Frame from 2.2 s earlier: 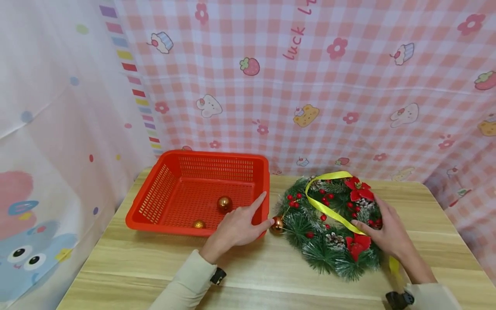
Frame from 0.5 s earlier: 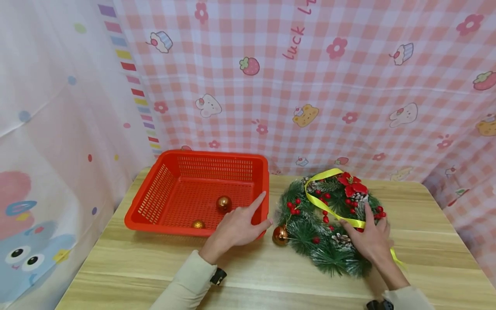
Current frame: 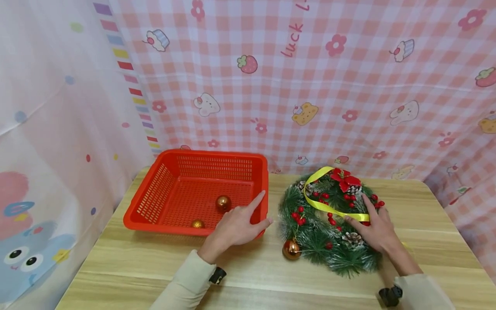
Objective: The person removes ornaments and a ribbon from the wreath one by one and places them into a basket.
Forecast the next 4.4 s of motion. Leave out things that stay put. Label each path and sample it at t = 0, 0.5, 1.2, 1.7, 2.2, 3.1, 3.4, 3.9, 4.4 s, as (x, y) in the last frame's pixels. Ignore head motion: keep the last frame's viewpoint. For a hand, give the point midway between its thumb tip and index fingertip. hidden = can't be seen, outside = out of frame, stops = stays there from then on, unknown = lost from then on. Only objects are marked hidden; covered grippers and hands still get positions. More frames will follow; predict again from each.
left hand: (266, 202) (283, 211) (295, 221) (295, 217) (295, 219) (293, 216) (294, 213) (296, 209) (301, 214)

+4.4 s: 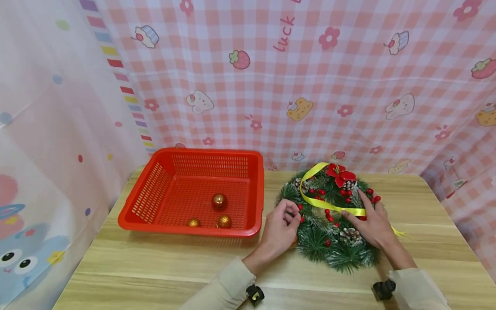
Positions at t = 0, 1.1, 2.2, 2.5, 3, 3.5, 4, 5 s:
shiny copper ball ornament: hidden (289, 254) (279, 230) (267, 218) (236, 206) (238, 207) (235, 208) (231, 210)
left hand: (296, 211) (296, 223) (282, 205) (262, 192) (235, 182) (234, 184) (245, 184) (266, 193)

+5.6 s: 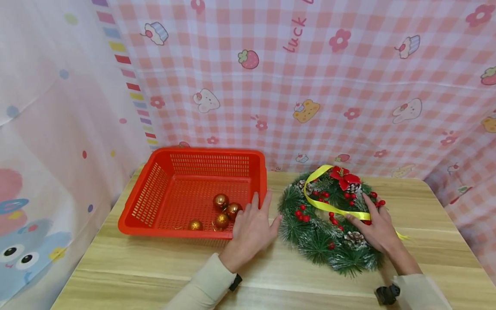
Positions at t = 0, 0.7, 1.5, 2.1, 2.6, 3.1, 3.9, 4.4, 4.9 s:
gold ball ornament: hidden (304, 176) (304, 176) (298, 175) (288, 180) (289, 181) (284, 182) (279, 189) (280, 189)
yellow ribbon: (323, 207) (323, 220) (323, 224) (320, 216) (327, 224) (329, 226) (327, 223) (331, 229) (327, 225)
right hand: (351, 202) (344, 203) (343, 214) (338, 208) (341, 204) (354, 206) (347, 201) (347, 198) (342, 199)

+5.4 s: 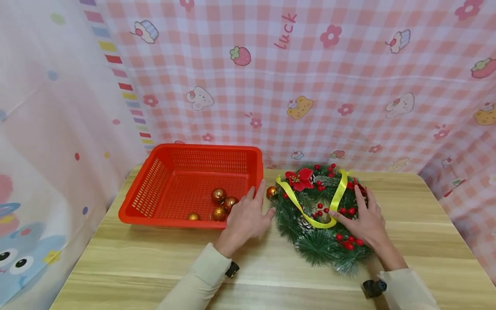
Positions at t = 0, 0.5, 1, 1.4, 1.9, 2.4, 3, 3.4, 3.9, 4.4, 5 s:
gold ball ornament: (272, 193) (272, 208) (270, 208) (270, 208) (271, 211) (277, 222) hidden hidden hidden hidden hidden
left hand: (268, 192) (267, 191) (267, 191) (267, 192) (267, 191) (274, 197) (292, 217) (292, 213) (290, 213) (294, 211) (300, 210)
right hand: (339, 196) (340, 195) (348, 200) (344, 203) (346, 200) (345, 195) (345, 195) unknown

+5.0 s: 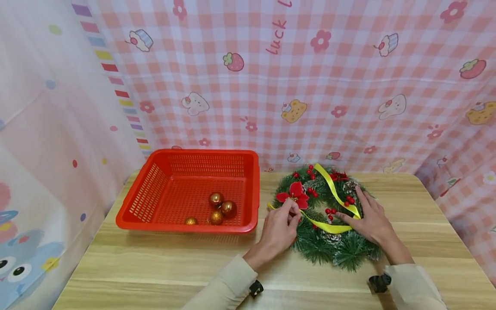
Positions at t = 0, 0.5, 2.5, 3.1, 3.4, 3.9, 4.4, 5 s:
left hand: (296, 212) (302, 217) (233, 189) (240, 189) (258, 193) (301, 211) (316, 216) (330, 225)

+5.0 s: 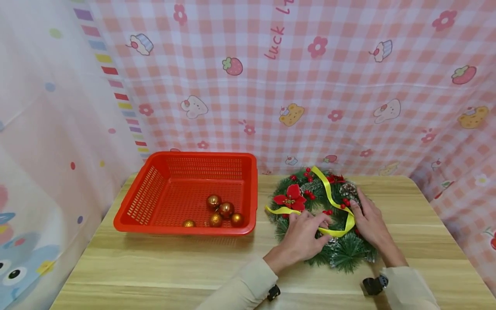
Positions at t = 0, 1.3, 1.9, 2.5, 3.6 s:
yellow ribbon: (333, 232) (277, 180) (254, 159) (185, 132) (173, 178)
left hand: (328, 227) (268, 177) (241, 161) (166, 141) (165, 164)

